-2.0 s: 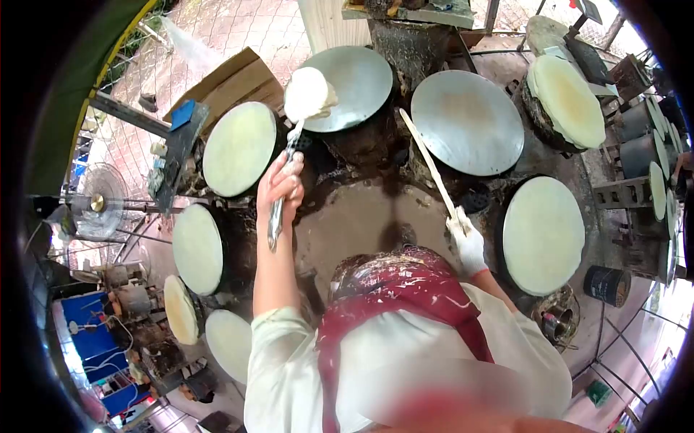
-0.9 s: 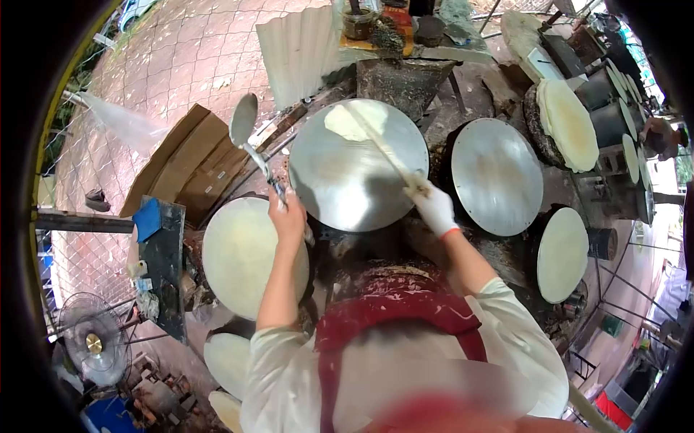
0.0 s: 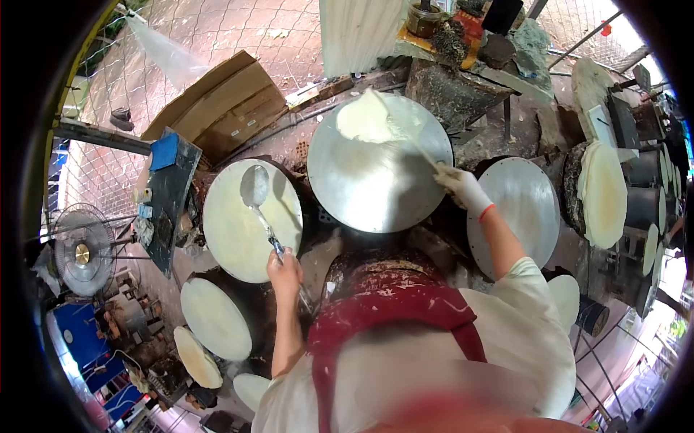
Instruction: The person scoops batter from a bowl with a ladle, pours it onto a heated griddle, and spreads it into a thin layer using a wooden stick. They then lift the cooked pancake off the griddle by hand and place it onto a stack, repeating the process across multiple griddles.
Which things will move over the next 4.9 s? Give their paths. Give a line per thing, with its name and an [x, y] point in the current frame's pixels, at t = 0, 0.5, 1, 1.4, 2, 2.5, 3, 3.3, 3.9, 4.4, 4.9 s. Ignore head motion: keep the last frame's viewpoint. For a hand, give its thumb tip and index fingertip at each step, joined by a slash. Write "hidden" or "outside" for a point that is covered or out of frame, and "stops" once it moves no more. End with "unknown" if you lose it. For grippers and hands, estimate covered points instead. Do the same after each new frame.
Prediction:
long metal ladle: [268, 228] [289, 245] [291, 247] [294, 190] [349, 249] [241, 256] [263, 276] [290, 285] [312, 286] [316, 274] [322, 276]
long wooden spreading stick: [418, 145] [394, 153] [385, 160] [394, 164] [428, 201] [338, 213] [371, 223] [399, 228] [434, 209] [426, 163] [447, 183]
left hand: [288, 248]/[291, 253] [307, 260]/[309, 268] [309, 265]/[311, 274] [301, 208]/[296, 212] [342, 280]/[337, 276] [255, 279]/[257, 281] [278, 296]/[280, 302] [306, 302]/[308, 307] [330, 303]/[331, 308] [331, 294]/[332, 297] [338, 296]/[339, 300]
right hand: [440, 178]/[438, 170] [430, 178]/[428, 177] [435, 173]/[426, 163] [444, 167]/[438, 162] [448, 232]/[440, 226] [335, 227]/[339, 228] [378, 249]/[385, 249] [398, 248]/[401, 250] [446, 238]/[454, 236] [448, 193]/[461, 176] [447, 224]/[459, 206]

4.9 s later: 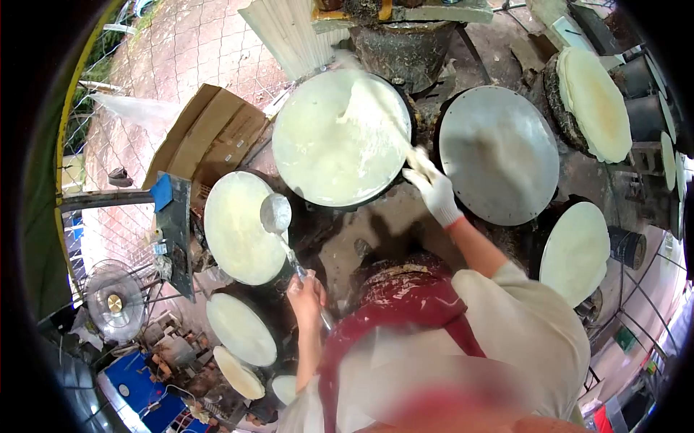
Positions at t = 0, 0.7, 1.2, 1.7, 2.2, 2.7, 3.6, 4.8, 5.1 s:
long metal ladle: [291, 255] [330, 124] [314, 176] [341, 117] [544, 156] [466, 93] [421, 187] [417, 192] [447, 152]
long wooden spreading stick: [396, 131] [412, 165] [343, 182] [430, 171] [553, 185] [557, 182] [531, 152] [515, 153] [537, 147]
left hand: [312, 272]/[313, 276] [337, 136]/[335, 140] [322, 179]/[320, 181] [328, 134]/[341, 143] [545, 170]/[540, 174] [480, 141]/[480, 140] [430, 212]/[429, 219] [427, 212]/[426, 222] [444, 184]/[436, 186]
right hand: [410, 173]/[417, 151] [421, 201]/[424, 187] [354, 224]/[354, 221] [433, 236]/[432, 230] [541, 234]/[545, 231] [546, 221]/[548, 214] [547, 201]/[541, 194] [550, 186]/[543, 179] [560, 178]/[553, 167]

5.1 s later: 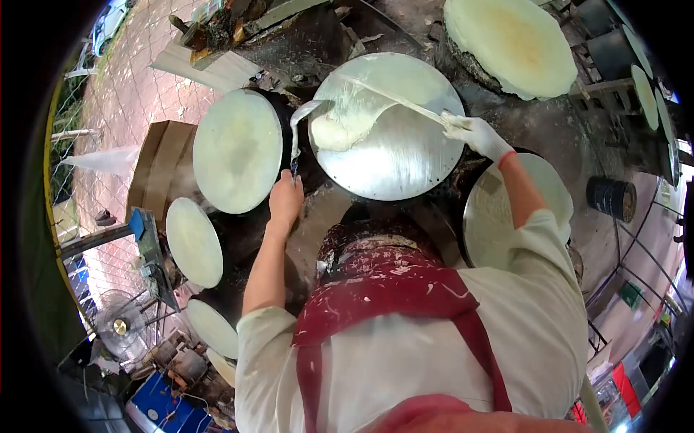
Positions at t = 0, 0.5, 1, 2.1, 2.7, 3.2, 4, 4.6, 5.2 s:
long metal ladle: [295, 146] [330, 214] [213, 211] [269, 254] [284, 244] [275, 258] [289, 234] [338, 144] [337, 181]
long wooden spreading stick: [410, 105] [421, 183] [339, 181] [417, 188] [436, 144] [393, 88] [446, 185] [415, 175] [372, 192]
left hand: [298, 177]/[291, 181] [318, 248]/[315, 243] [229, 240]/[229, 240] [286, 271]/[288, 272] [303, 266]/[303, 269] [293, 280]/[295, 283] [306, 256]/[309, 260] [345, 159]/[343, 164] [347, 190]/[346, 193]
right hand: [450, 131]/[443, 121] [441, 218]/[438, 200] [328, 192]/[335, 196] [419, 215]/[426, 218] [445, 195]/[465, 183] [422, 145]/[430, 125] [450, 218]/[450, 205] [444, 226]/[446, 210] [371, 240]/[375, 231]

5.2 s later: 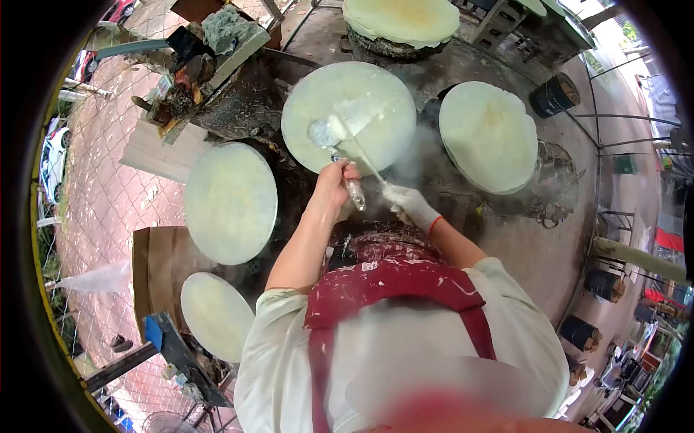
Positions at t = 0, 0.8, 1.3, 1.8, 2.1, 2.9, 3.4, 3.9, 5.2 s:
long metal ladle: [335, 156] [359, 156] [386, 173] [304, 211] [299, 260] [399, 357] [462, 416] [444, 393] outside
long wooden spreading stick: [367, 159] [529, 131] [519, 80] outside outside [366, 38] [403, 366] [436, 371] [476, 350]
large thin cooked pancake: [488, 137] [488, 137] [485, 138] [506, 35] [402, 8] [398, 19] stops
left hand: [346, 159]/[347, 162] [347, 180]/[361, 175] [376, 195]/[394, 187] [301, 229]/[313, 221] [303, 276]/[310, 273] [412, 368]/[420, 372] [468, 407]/[469, 404] [452, 389]/[457, 388] outside
right hand: [387, 196]/[386, 194] [531, 181]/[533, 180] [531, 128]/[533, 121] outside outside [407, 61]/[405, 38] [446, 341]/[431, 337] [469, 354]/[455, 352] [511, 329]/[500, 316]

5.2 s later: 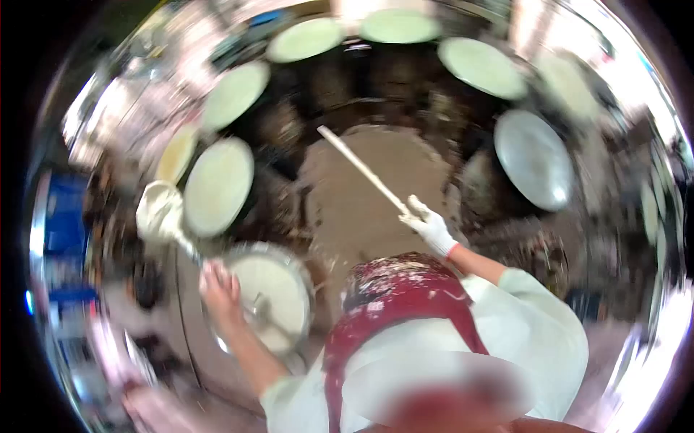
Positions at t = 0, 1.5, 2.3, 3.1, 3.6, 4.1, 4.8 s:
long metal ladle: [190, 250] [549, 94] [515, 85] [501, 94] [517, 105] [504, 147] [437, 66]
long wooden spreading stick: [369, 175] [569, 168] [568, 169] [562, 158] [560, 152] [560, 180] [510, 157]
left hand: [206, 263]/[216, 264] [543, 109]/[542, 104] [510, 97]/[509, 99] [500, 106]/[499, 109] [508, 111]/[501, 108] [490, 144]/[486, 142] [431, 79]/[430, 78]
right hand: [405, 218]/[413, 199] [558, 184]/[561, 191] [566, 191]/[567, 194] [572, 185]/[570, 182] [573, 180]/[570, 176] [557, 205]/[551, 203] [502, 152]/[497, 162]

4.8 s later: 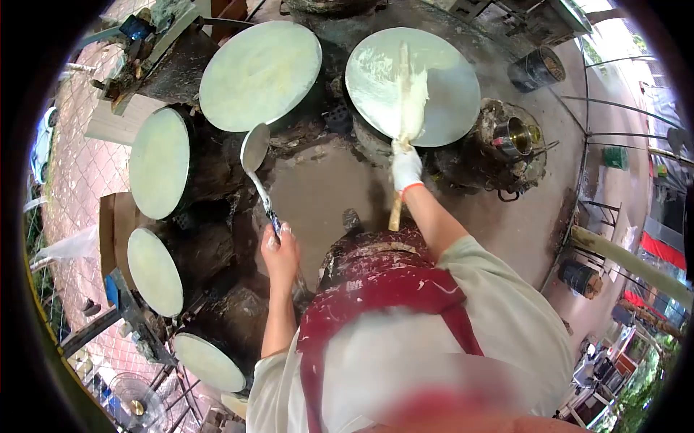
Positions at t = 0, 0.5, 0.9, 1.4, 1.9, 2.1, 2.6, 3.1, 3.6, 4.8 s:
long metal ladle: [267, 202] [322, 198] [371, 194] [383, 184] [398, 169] [419, 131] [442, 69] [443, 100] [401, 115] [249, 399]
long wooden spreading stick: [402, 132] [438, 126] [453, 123] [466, 92] [487, 88] [483, 99] [490, 124] [441, 119] [453, 137] [178, 309]
left hand: [288, 225]/[288, 229] [341, 218]/[343, 226] [389, 213]/[393, 218] [399, 205]/[401, 211] [415, 191]/[419, 196] [431, 151]/[433, 161] [445, 79]/[445, 85] [450, 104]/[452, 108] [390, 129]/[408, 130] [259, 403]/[256, 400]
right hand: [395, 142]/[397, 148] [437, 151]/[443, 155] [473, 152]/[477, 155] [493, 122]/[494, 112] [498, 131]/[502, 118] [500, 143]/[492, 136] [499, 159]/[493, 154] [453, 156]/[446, 151] [475, 159]/[471, 148] [186, 289]/[174, 285]

